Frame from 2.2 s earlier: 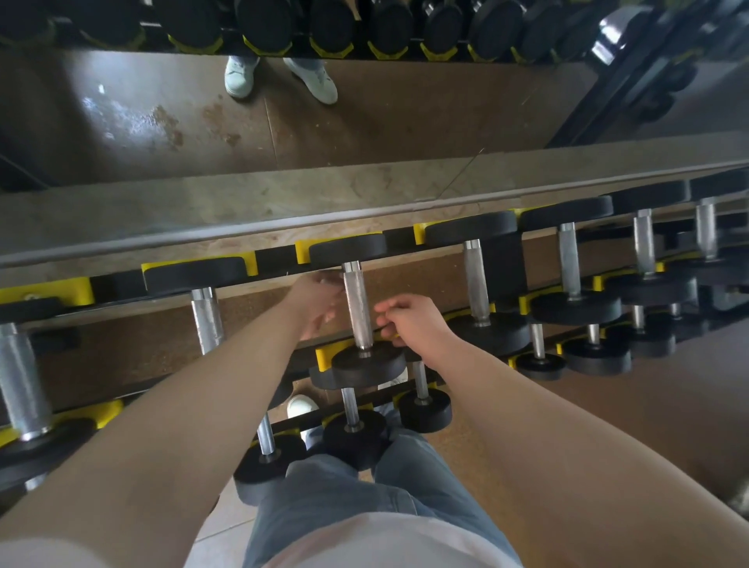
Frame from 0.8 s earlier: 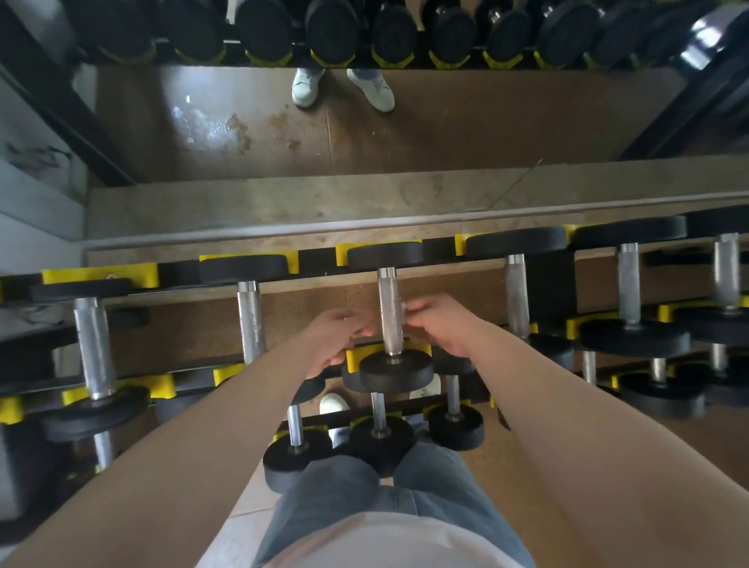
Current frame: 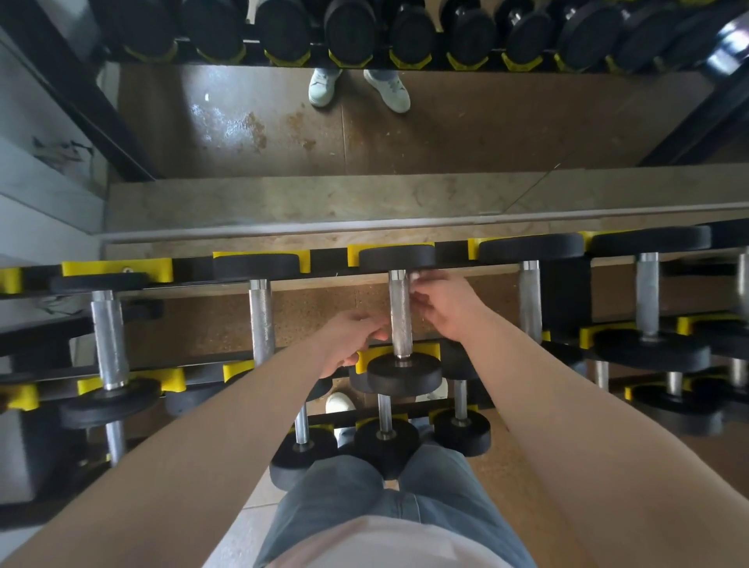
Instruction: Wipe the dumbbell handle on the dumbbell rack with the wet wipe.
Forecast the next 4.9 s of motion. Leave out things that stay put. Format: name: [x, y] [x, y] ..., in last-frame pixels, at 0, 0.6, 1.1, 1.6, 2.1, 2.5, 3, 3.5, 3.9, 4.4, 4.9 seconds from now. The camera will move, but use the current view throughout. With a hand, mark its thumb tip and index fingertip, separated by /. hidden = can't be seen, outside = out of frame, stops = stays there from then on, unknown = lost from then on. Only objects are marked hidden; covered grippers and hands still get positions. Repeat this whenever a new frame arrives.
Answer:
small white wet wipe: [414, 279] [404, 289] [386, 314] [454, 318] [540, 305] [554, 281] [552, 271] [550, 285] [549, 328] [549, 338] [548, 329]
small folded wipe wrapper: hidden hidden hidden [402, 322] [495, 317] [506, 308] [508, 311] [509, 314] [511, 316] stops
left hand: [382, 317]/[388, 321] [379, 309]/[385, 317] [379, 318]/[386, 329] [430, 323]/[433, 316] [526, 323]/[523, 314] [536, 305]/[517, 298] [530, 314]/[533, 308] [529, 310]/[521, 305] [528, 318]/[531, 311] [531, 314]/[525, 310] [528, 318]/[537, 316]
right hand: [410, 289]/[406, 277] [406, 290]/[402, 283] [388, 317]/[390, 310] [454, 317]/[454, 307] [539, 309]/[534, 290] [556, 284]/[546, 273] [550, 281]/[551, 262] [552, 287]/[547, 274] [548, 332]/[547, 327] [547, 337]/[548, 336] [552, 329]/[543, 323]

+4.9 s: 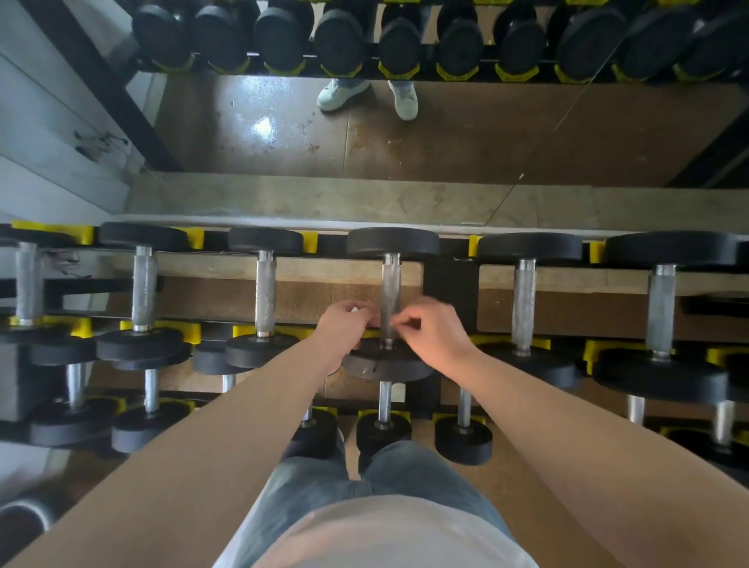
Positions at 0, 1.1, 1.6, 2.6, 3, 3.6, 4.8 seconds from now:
small white wet wipe: [392, 323] [381, 331] [377, 322] [379, 282] [375, 317] [399, 285] [388, 317]
left hand: [373, 309]/[379, 308] [357, 300]/[360, 301] [342, 303]/[344, 323] [339, 317]/[364, 306] [368, 303]/[374, 299] [378, 264]/[377, 266] [375, 290]/[372, 296]
right hand: [395, 323]/[389, 317] [382, 329]/[378, 322] [375, 317]/[374, 315] [379, 283]/[381, 283] [375, 316]/[373, 316] [406, 285]/[398, 278] [386, 318]/[395, 315]

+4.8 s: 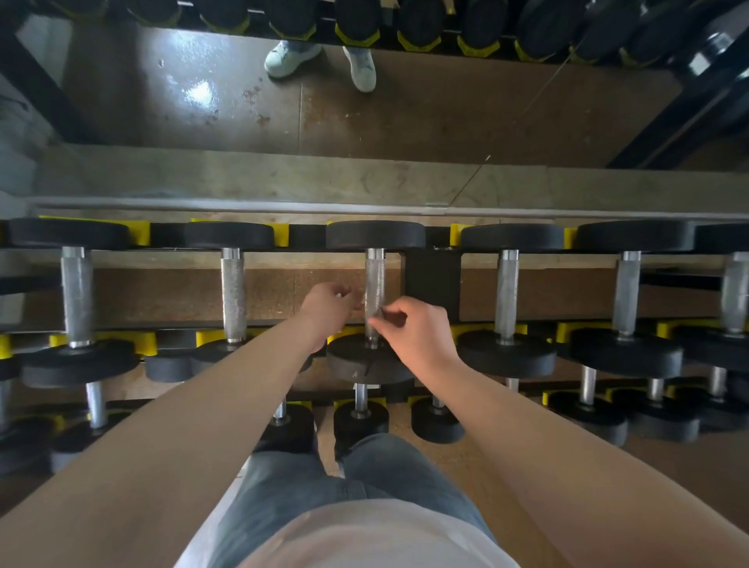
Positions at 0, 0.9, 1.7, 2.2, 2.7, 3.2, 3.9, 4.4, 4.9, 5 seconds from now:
small white wet wipe: [376, 316] [395, 297] [358, 310] [361, 285] [400, 301] [389, 281] [390, 270] [389, 262] [388, 261] [389, 271]
small folded wipe wrapper: hidden hidden hidden [331, 286] [360, 295] [323, 307] hidden hidden hidden hidden
left hand: [358, 286]/[354, 292] [362, 305]/[367, 308] [362, 315]/[368, 315] [360, 277]/[364, 283] [391, 292]/[387, 285] [346, 297]/[348, 296] [346, 299]/[348, 303] [351, 297]/[350, 299] [355, 301]/[364, 298] [354, 300]/[363, 299]
right hand: [374, 317]/[382, 313] [398, 308]/[394, 283] [397, 294]/[394, 292] [392, 283]/[393, 284] [402, 294]/[403, 287] [396, 274]/[388, 271] [388, 287]/[373, 276] [392, 271]/[380, 271] [388, 272]/[378, 261] [389, 284]/[376, 280]

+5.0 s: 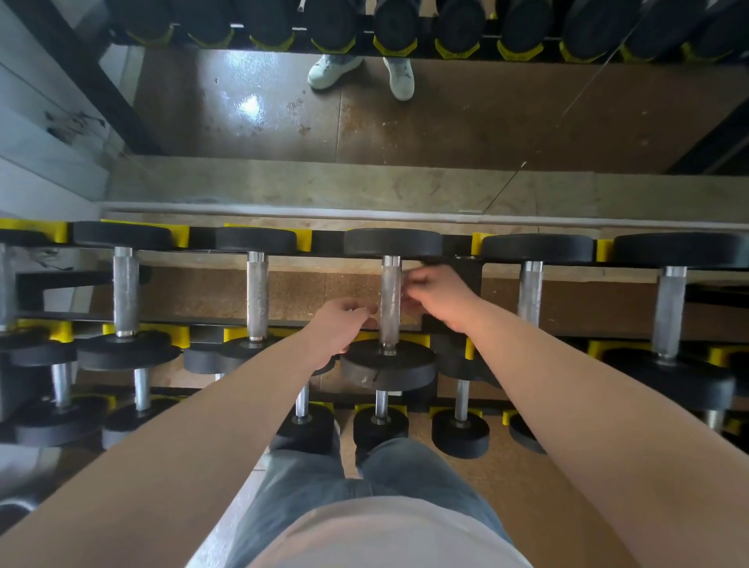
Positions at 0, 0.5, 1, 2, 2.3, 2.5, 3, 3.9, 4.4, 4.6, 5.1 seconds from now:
small white wet wipe: [405, 279] [404, 273] [404, 284] [402, 314] [399, 308] [401, 304] [397, 279] [378, 277] [394, 279] [410, 302] [435, 340]
small folded wipe wrapper: hidden hidden [348, 314] [352, 314] [350, 314] [353, 312] [329, 303] [337, 314] [352, 316] [366, 324] [376, 336]
left hand: [368, 306]/[378, 305] [371, 321]/[383, 319] [376, 320]/[379, 310] [381, 314]/[380, 309] [380, 310]/[379, 308] [376, 304]/[378, 313] [354, 303]/[350, 290] [364, 321]/[368, 314] [373, 326]/[376, 309] [376, 329]/[378, 308] [393, 338]/[403, 326]
right hand: [404, 292]/[392, 287] [400, 283]/[388, 272] [397, 292]/[381, 278] [400, 322]/[396, 315] [400, 300]/[400, 298] [398, 306]/[398, 304] [396, 283]/[397, 277] [380, 288]/[378, 280] [395, 277]/[393, 274] [412, 300]/[413, 295] [439, 336]/[443, 332]

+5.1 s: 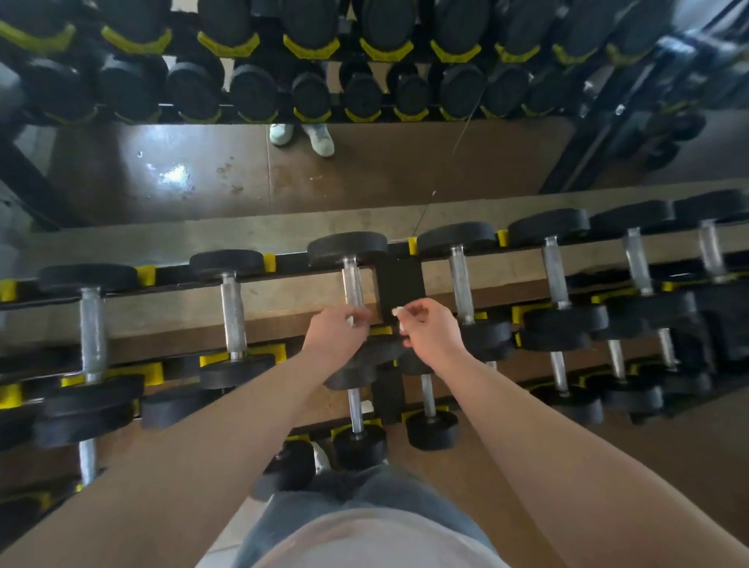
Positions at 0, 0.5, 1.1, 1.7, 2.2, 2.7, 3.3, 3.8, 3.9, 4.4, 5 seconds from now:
small white wet wipe: [398, 312] [453, 301] [488, 279] [470, 290] [470, 284] [463, 300] [477, 305] stops
small folded wipe wrapper: [350, 320] [420, 302] [460, 283] [439, 289] stops
left hand: [364, 317]/[370, 307] [453, 308]/[444, 297] [485, 274]/[482, 273] [462, 283]/[450, 280] [463, 286]/[456, 285] [459, 290]/[454, 285] [464, 293]/[460, 286] [459, 296]/[461, 288] [458, 296]/[460, 289] [453, 298]/[457, 290] [449, 298]/[453, 291]
right hand: [400, 307]/[402, 305] [449, 309]/[444, 285] [496, 283]/[481, 274] [474, 291]/[470, 292] [475, 284]/[468, 283] [468, 299]/[457, 299] [478, 305]/[475, 305] [475, 300]/[468, 304] [474, 302]/[467, 304] [479, 312]/[476, 317] [476, 306]/[469, 308]

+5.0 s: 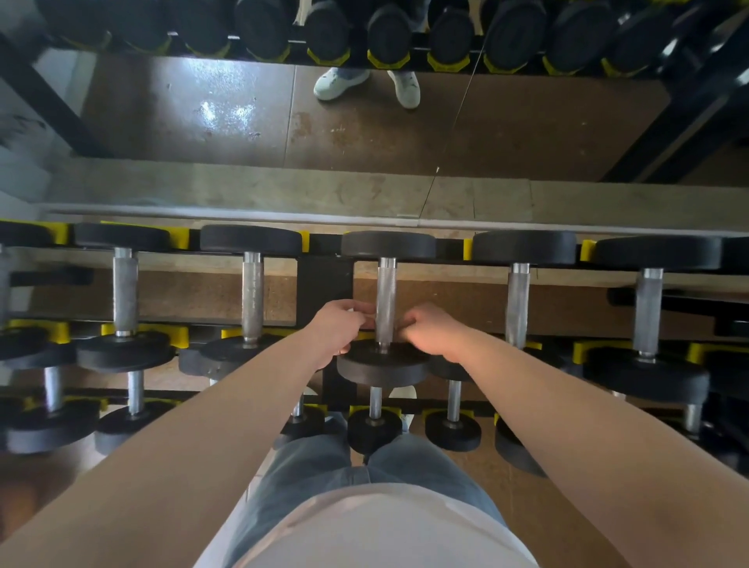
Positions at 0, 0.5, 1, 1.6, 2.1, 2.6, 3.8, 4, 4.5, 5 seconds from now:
small white wet wipe: [399, 330] [397, 326] [397, 320] [397, 322] [388, 325] [375, 339] [370, 297] [371, 299] [370, 329] [367, 323]
left hand: [362, 318]/[374, 309] [364, 317]/[376, 306] [368, 317]/[381, 307] [365, 315]/[375, 307] [352, 323]/[371, 302] [356, 312]/[369, 304] [350, 318]/[366, 316] [343, 313]/[357, 310] [352, 315]/[362, 309] [349, 315]/[361, 310]
right hand: [399, 332]/[393, 332] [399, 332]/[387, 333] [398, 329]/[386, 323] [402, 334]/[392, 333] [391, 328]/[388, 324] [380, 338]/[377, 338] [377, 296]/[377, 294] [372, 313]/[370, 303] [374, 336]/[370, 331] [373, 329]/[371, 318]

